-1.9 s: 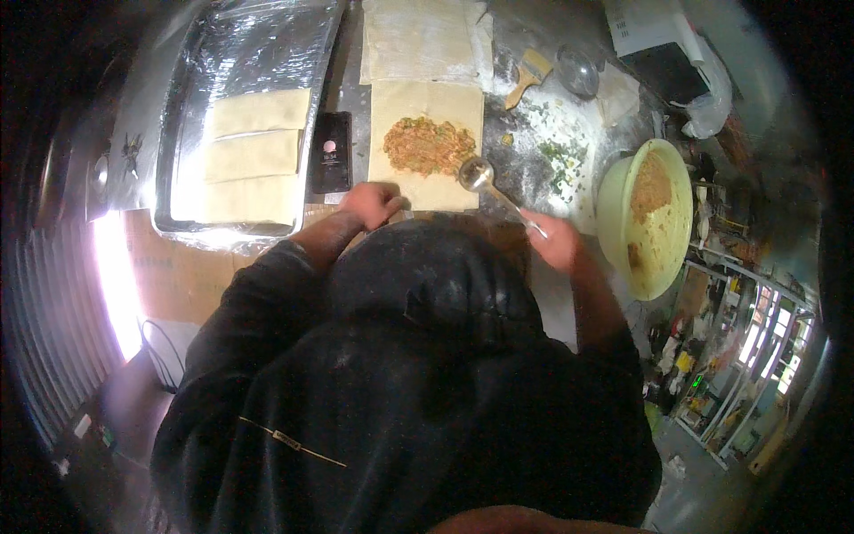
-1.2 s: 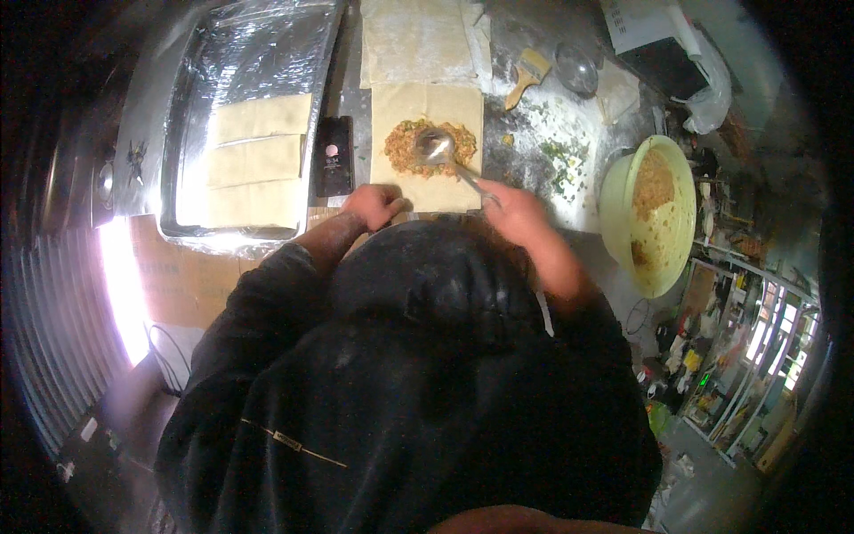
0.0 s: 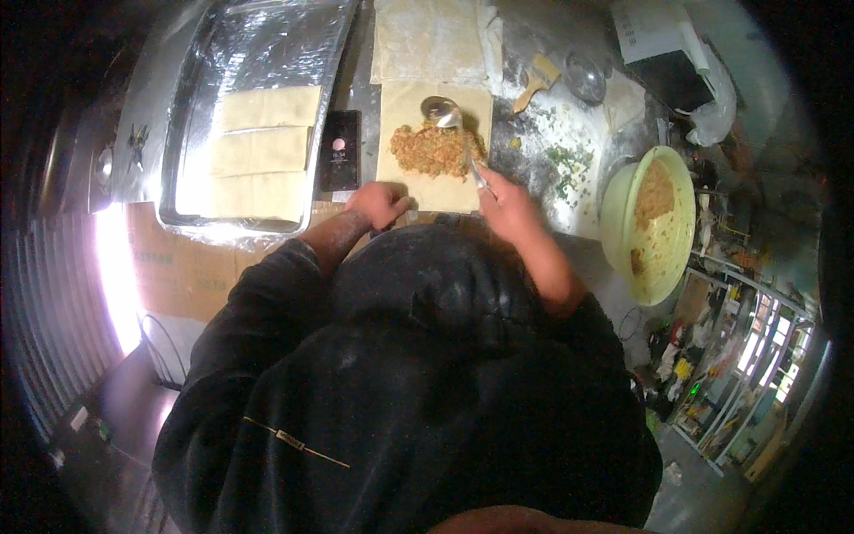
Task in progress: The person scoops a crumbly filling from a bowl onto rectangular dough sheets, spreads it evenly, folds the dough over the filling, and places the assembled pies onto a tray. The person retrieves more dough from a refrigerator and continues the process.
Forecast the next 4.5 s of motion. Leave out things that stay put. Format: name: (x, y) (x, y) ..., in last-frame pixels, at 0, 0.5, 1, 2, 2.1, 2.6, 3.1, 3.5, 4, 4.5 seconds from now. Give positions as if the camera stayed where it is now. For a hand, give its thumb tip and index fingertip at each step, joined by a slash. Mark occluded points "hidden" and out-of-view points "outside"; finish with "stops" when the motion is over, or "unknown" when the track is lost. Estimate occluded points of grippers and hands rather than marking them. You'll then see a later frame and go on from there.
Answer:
metal ladle: (460, 135) (454, 183) (424, 166) (491, 167) (494, 162) (597, 190) (654, 242) (642, 236) (645, 241) (668, 243)
left hand: (410, 201)/(400, 205) (410, 201)/(399, 204) (410, 201)/(399, 204) (411, 202)/(403, 204) (409, 201)/(404, 203) (405, 201)/(401, 206) (393, 200)/(395, 197) (381, 201)/(381, 196) (388, 189)/(386, 193) (376, 204)/(382, 196)
right hand: (483, 194)/(478, 174) (496, 215)/(487, 199) (462, 194)/(452, 175) (503, 219)/(506, 191) (504, 216)/(505, 189) (579, 249)/(585, 226) (637, 263)/(637, 260) (621, 250)/(620, 251) (634, 254)/(631, 254) (657, 275)/(663, 259)

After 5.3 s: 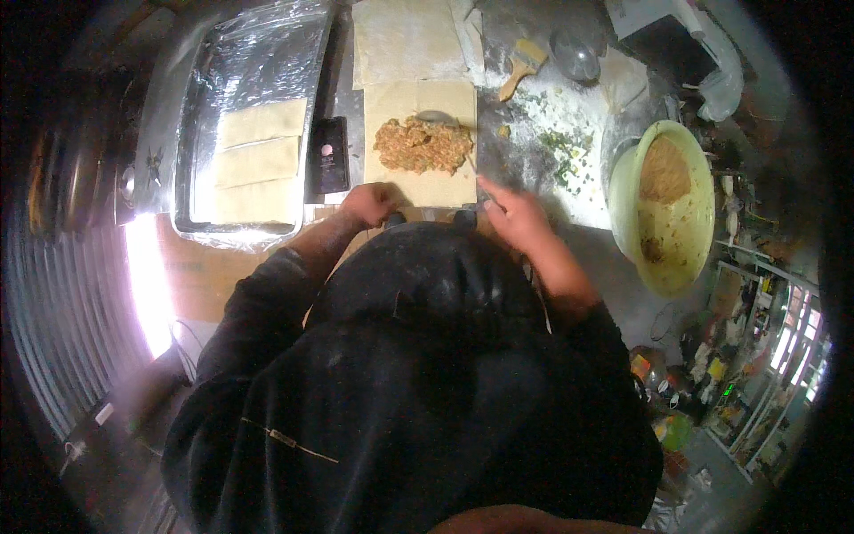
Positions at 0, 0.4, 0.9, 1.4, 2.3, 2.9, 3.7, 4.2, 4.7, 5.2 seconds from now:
metal ladle: (460, 142) (426, 154) (438, 152) (540, 137) (646, 205) stops
left hand: (399, 202)/(393, 205) (399, 203)/(391, 196) (403, 200)/(403, 196) (395, 200)/(393, 184) (392, 200)/(392, 198) (393, 171)/(386, 165) (428, 187)/(426, 144) (421, 164)/(414, 123) (434, 183)/(440, 143) (404, 195)/(413, 171)
right hand: (486, 204)/(480, 173) (453, 188)/(446, 168) (463, 196)/(457, 172) (550, 212)/(553, 183) (629, 218)/(635, 219) (466, 200)/(465, 174) (439, 161)/(440, 132) (437, 151)/(438, 115) (445, 91)/(441, 88) (450, 159)/(449, 157)

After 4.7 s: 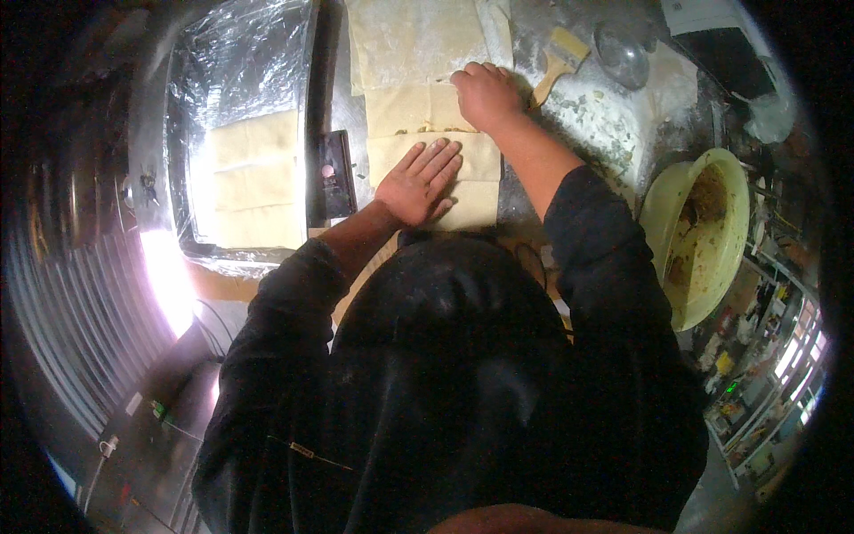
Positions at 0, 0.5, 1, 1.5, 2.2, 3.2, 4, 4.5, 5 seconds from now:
rectangular dough sheet: (434, 163) (435, 180) (435, 180) (435, 180) (437, 182) (416, 232) (347, 212) (243, 107) (280, 87)
left hand: (451, 201)/(458, 156) (417, 218)/(427, 192) (440, 186)/(439, 136) (436, 203)/(428, 151) (411, 184)/(406, 170) (366, 225)/(377, 210) (302, 211)/(307, 200) (213, 104)/(217, 99) (242, 99)/(240, 91)
right hand: (465, 88)/(459, 83) (469, 177)/(468, 174) (450, 187)/(443, 148) (447, 193)/(449, 148) (471, 190)/(473, 177) (463, 221)/(446, 202) (392, 203)/(389, 191) (283, 107)/(292, 88) (464, 214)/(473, 200)

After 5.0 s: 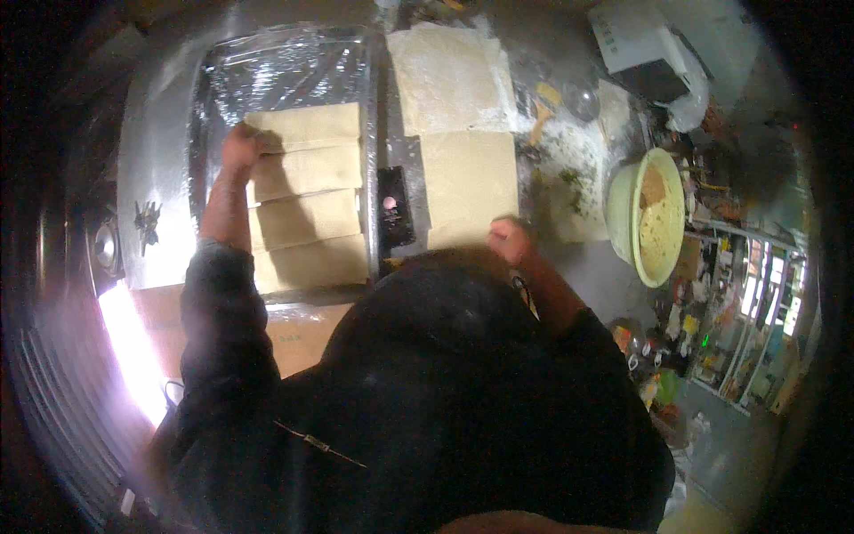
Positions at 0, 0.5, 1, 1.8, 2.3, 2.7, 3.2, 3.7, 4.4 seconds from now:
left hand: (264, 137)/(256, 130) (436, 233)/(435, 215) (440, 256)/(433, 231) (437, 243)/(437, 229) (436, 256)/(435, 239) (424, 264)/(429, 241) (422, 267)/(426, 241) (451, 249)/(466, 214) (443, 233)/(457, 211)
right hand: (487, 236)/(489, 224) (498, 244)/(495, 232) (490, 223)/(490, 217) (495, 244)/(490, 226) (484, 253)/(471, 226) (481, 255)/(464, 228) (474, 268)/(455, 242) (503, 267)/(497, 253) (641, 244)/(640, 243)

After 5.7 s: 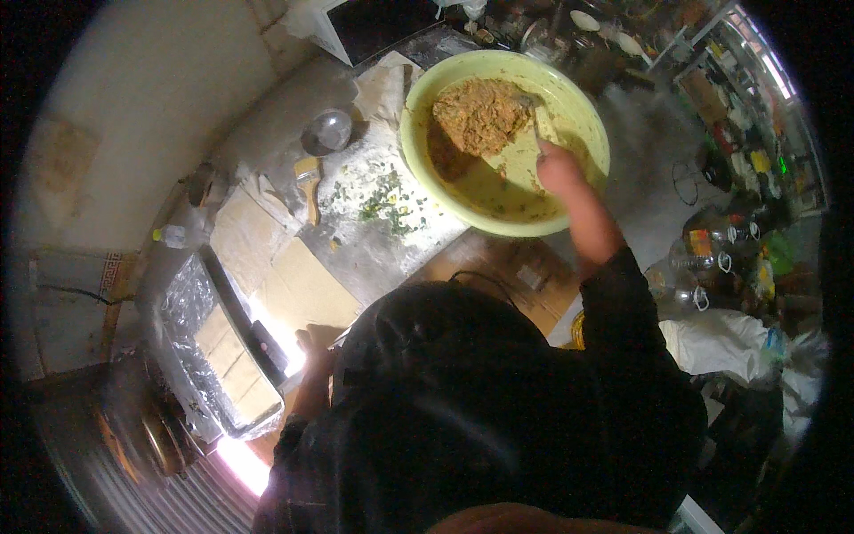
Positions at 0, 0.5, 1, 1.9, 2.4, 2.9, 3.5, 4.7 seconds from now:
metal ladle: (535, 124) (532, 136) (508, 158) (497, 177) (405, 208) (308, 295) (301, 282) (306, 324)
scoop of crumbly filling: hidden hidden (493, 150) (465, 158) (377, 179) (294, 276) (312, 291) (312, 292)
left hand: (336, 341)/(313, 324) (336, 350)/(309, 327) (329, 351)/(310, 324) (342, 347)/(337, 331) (333, 357)/(314, 330) stops
right hand: (541, 159)/(535, 143) (536, 171)/(533, 163) (530, 209)/(521, 196) (533, 189)/(518, 181) (485, 233)/(463, 215) (358, 314)/(346, 293) (363, 314)/(345, 296) (343, 323)/(336, 309)

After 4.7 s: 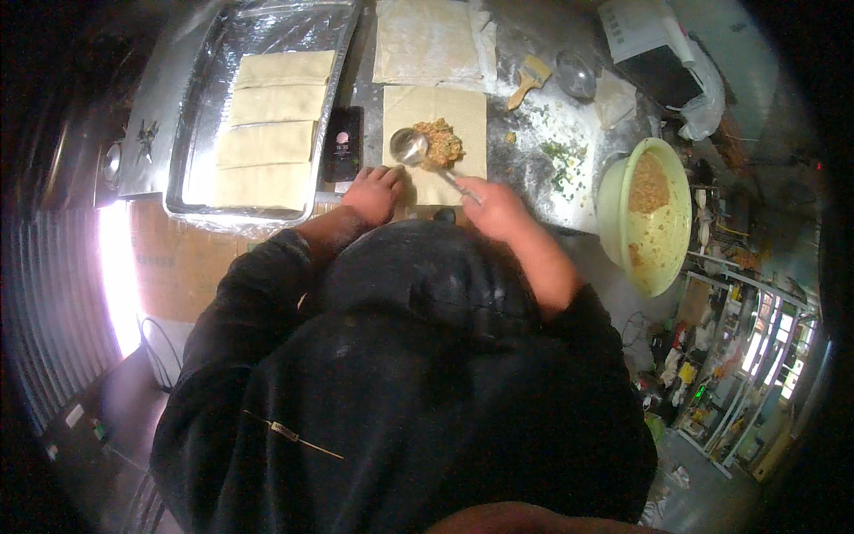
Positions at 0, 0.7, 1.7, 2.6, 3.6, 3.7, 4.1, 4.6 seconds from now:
metal ladle: (435, 167) (474, 171) (473, 165) (476, 159) (451, 176) (458, 176) (441, 169) (429, 170)
right hand: (470, 202)/(466, 183) (509, 219)/(503, 197) (499, 198)/(495, 181) (497, 200)/(497, 177) (488, 228)/(479, 207) (491, 229)/(484, 208) (473, 207)/(468, 192) (468, 202)/(462, 183)

